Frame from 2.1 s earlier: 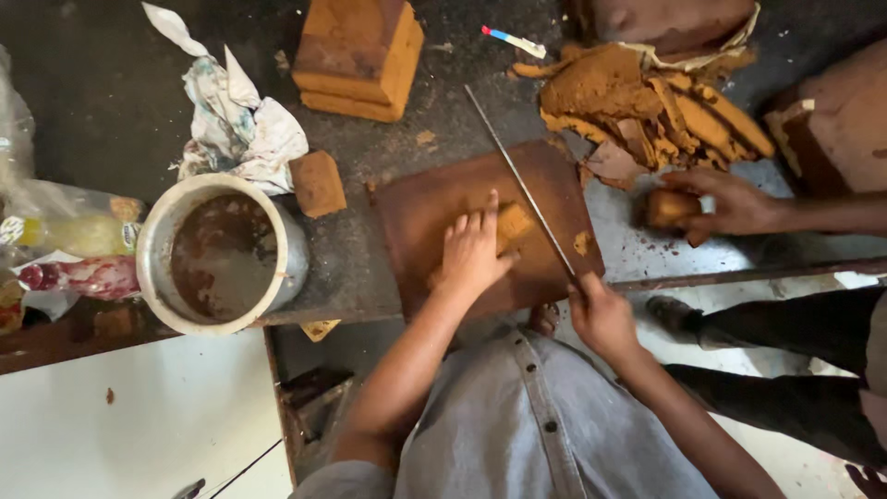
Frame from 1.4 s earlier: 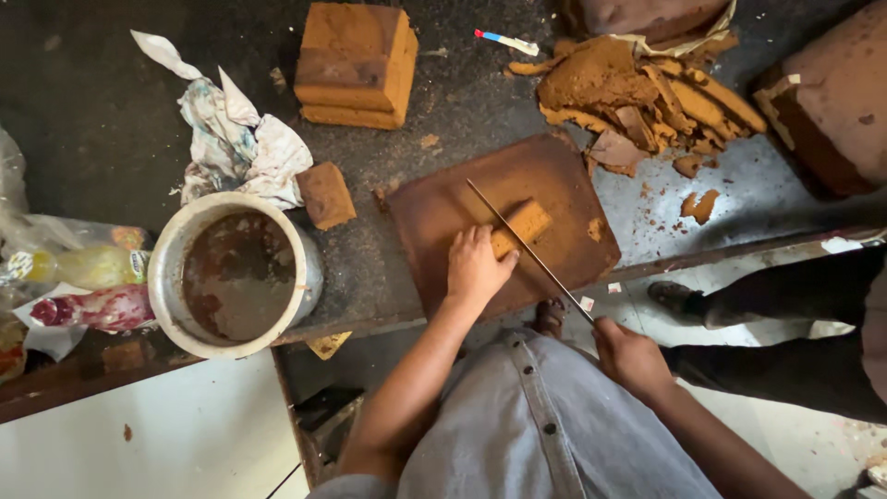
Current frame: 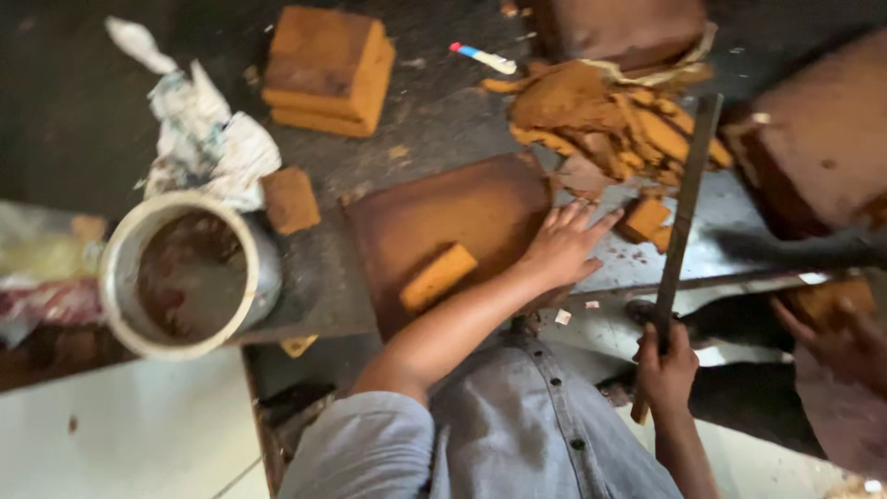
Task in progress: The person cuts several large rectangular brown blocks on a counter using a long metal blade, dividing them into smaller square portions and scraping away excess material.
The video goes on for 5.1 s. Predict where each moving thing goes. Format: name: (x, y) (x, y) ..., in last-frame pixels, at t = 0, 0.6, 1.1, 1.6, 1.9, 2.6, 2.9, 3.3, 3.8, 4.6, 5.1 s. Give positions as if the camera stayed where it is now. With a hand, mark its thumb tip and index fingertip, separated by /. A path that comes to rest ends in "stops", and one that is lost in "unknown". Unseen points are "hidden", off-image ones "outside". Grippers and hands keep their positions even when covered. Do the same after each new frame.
long knife with wooden handle: (679, 249) (533, 174) (561, 192) (545, 232) (532, 233) (528, 295) (530, 268) (493, 256) (481, 254) (461, 270) (497, 260)
large rectangular brown cake slab: (450, 238) (450, 238) (442, 238) (398, 226) (400, 227) (397, 227) (417, 217) (403, 224) (412, 226) (412, 225) (427, 234)
oblong brown cake piece: (438, 276) (272, 176) (210, 135) stops
left hand: (600, 264)/(616, 209) (295, 191)/(254, 176) (437, 335)/(426, 273) (457, 303)/(439, 243) (501, 276)/(497, 230) (497, 263)/(492, 221) (484, 274)/(479, 234) (475, 274)/(464, 233) (465, 286)/(453, 246) (447, 293)/(427, 256) (383, 281)/(344, 264)
right hand: (648, 326)/(653, 330) (550, 257)/(558, 249) (550, 251)/(553, 254) (552, 267)/(552, 290) (537, 268)/(538, 291) (545, 337)/(547, 356) (543, 320)/(556, 337) (521, 301)/(532, 316) (506, 303)/(521, 316) (496, 319)/(511, 328) (528, 314)/(542, 332)

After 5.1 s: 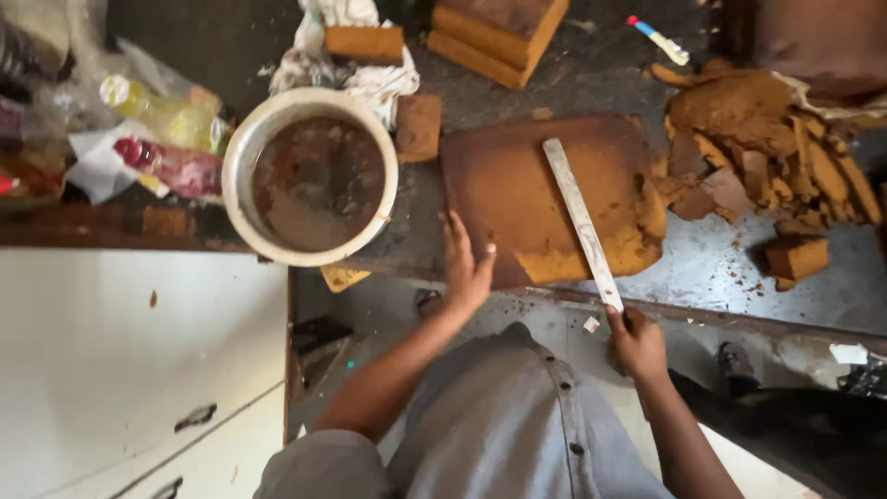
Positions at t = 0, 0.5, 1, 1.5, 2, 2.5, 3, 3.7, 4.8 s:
long knife with wooden handle: (589, 247) (545, 229) (582, 234) (540, 283) (522, 233) (555, 233) (671, 195) (612, 287) (545, 226)
large rectangular brown cake slab: (552, 201) (591, 172) (596, 163) (595, 164) (599, 162) (617, 170) (597, 210) (605, 182) (604, 178)
left hand: (485, 237)/(443, 208) (565, 284)/(564, 236) (548, 284)/(532, 230) (550, 286)/(533, 229) (541, 284)/(525, 231) (532, 197)/(508, 147) (524, 232)/(496, 199) (597, 299)/(614, 257) (569, 304)/(574, 254)
right hand: (609, 307)/(616, 328) (571, 290)/(578, 304) (591, 295)/(594, 315) (560, 335)/(568, 358) (547, 295)/(555, 310) (587, 301)/(601, 314) (648, 244)/(647, 244) (613, 354)/(609, 373) (564, 308)/(570, 327)

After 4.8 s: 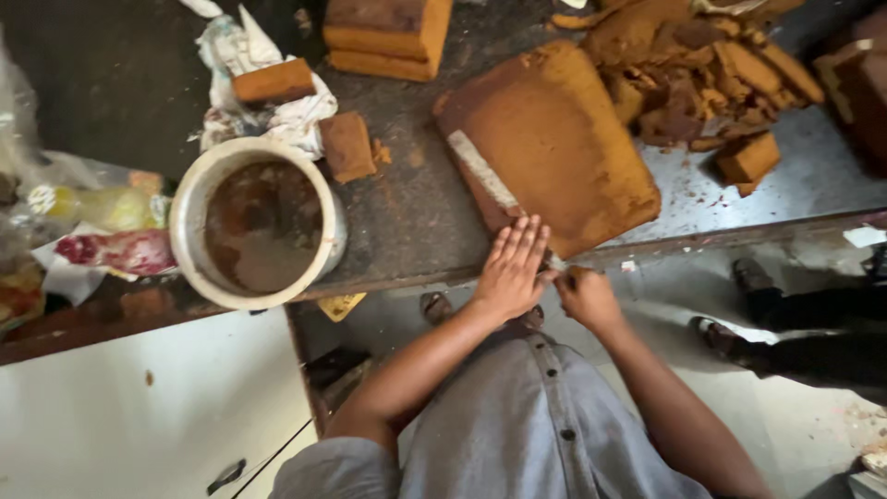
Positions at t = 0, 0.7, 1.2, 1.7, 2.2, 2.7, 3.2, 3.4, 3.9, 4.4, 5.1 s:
long knife with wooden handle: (513, 211) (502, 229) (569, 239) (656, 130) (645, 182) (622, 203) (642, 183) (608, 209) (621, 216) (556, 183) (519, 192)
large rectangular brown cake slab: (546, 150) (544, 155) (564, 155) (559, 166) (548, 163) (546, 171) (547, 171) (544, 167) (547, 167) (547, 156) (539, 160)
left hand: (553, 279)/(542, 230) (540, 285)/(522, 237) (513, 148)/(485, 108) (484, 167)/(437, 137) (599, 214)/(589, 164) (596, 214)/(588, 166) (589, 223)/(578, 176) (587, 224)/(578, 176) (586, 229)/(575, 181) (576, 231)/(567, 187) (549, 242)/(536, 201)
right hand: (555, 284)/(569, 300) (546, 291)/(561, 310) (607, 283)/(622, 294) (657, 183)/(659, 179) (653, 242)/(655, 264) (637, 262)/(634, 279) (645, 239)/(642, 260) (626, 266)/(629, 281) (630, 276)/(629, 296) (585, 243)/(594, 261) (565, 249)/(575, 265)

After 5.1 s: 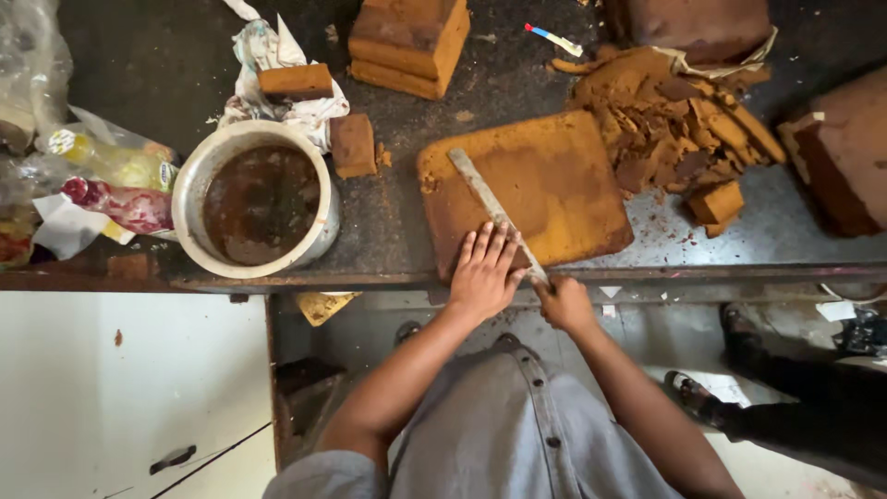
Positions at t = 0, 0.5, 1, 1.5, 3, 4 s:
long knife with wooden handle: (504, 225) (549, 263) (509, 314) (475, 258) (612, 221) (597, 209)
large rectangular brown cake slab: (524, 194) (535, 194) (520, 201) (529, 206) (544, 192) (538, 199)
left hand: (523, 271)/(516, 231) (507, 288)/(507, 247) (501, 292)/(492, 245) (430, 255)/(442, 241) (527, 248)/(522, 199) (543, 223)/(536, 179)
right hand: (540, 284)/(547, 301) (567, 325)/(571, 347) (531, 357)/(540, 377) (498, 317)/(511, 338) (626, 288)/(641, 297) (604, 266)/(612, 245)

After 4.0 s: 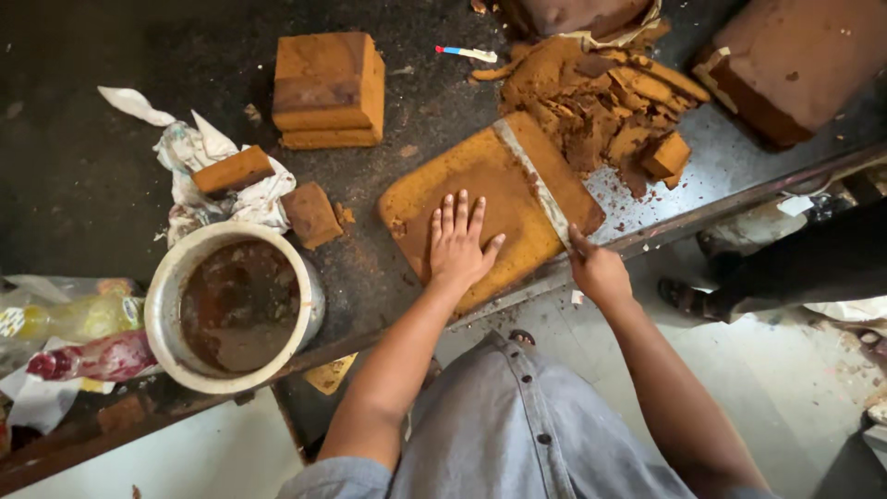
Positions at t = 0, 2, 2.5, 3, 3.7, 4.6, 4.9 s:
long knife with wooden handle: (546, 201) (493, 220) (502, 246) (498, 233) (483, 254) (473, 283) (459, 283)
large rectangular brown cake slab: (489, 212) (498, 195) (492, 210) (495, 204) (496, 203) (498, 199) (499, 192)
right hand: (572, 252)/(572, 229) (547, 271)/(548, 245) (546, 297)/(548, 273) (544, 287)/(547, 264) (534, 302)/(535, 278) (522, 320)/(518, 294) (508, 310)/(502, 281)

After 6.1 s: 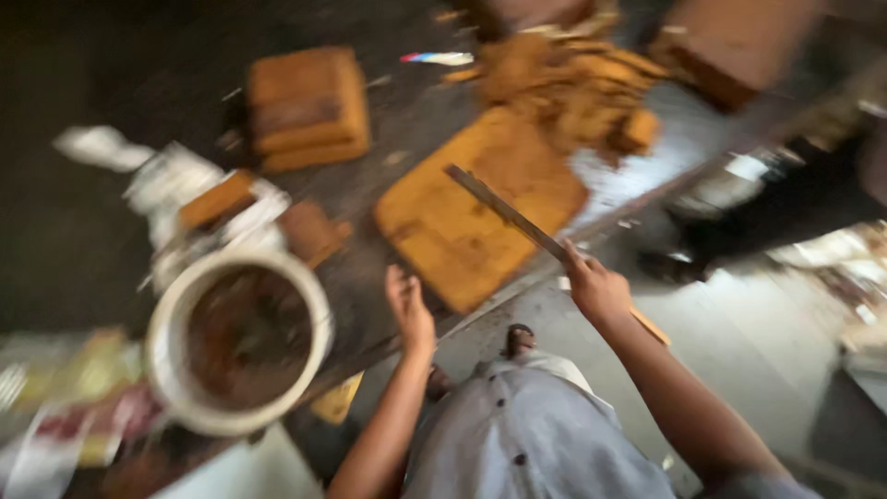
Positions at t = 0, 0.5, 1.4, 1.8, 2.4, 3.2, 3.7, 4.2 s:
long knife with wooden handle: (534, 233) (577, 159) (587, 93) (587, 93) (587, 93) (583, 109) (517, 174) (515, 193)
large rectangular brown cake slab: (480, 205) (449, 219) (472, 237) (474, 206) (451, 218) (416, 235) (420, 225) (417, 228)
left hand: (414, 279)/(394, 265) (485, 223)/(447, 191) (384, 239)/(372, 232) (382, 310)/(364, 268) (417, 278)/(373, 258) (390, 167)/(349, 149) (492, 203)/(465, 167) (489, 209)/(466, 175)
right hand: (571, 271)/(567, 239) (582, 215)/(593, 184) (495, 158)/(495, 140) (596, 190)/(561, 159) (572, 177)/(581, 146) (570, 202)/(575, 180) (549, 289)/(539, 250) (558, 306)/(533, 267)

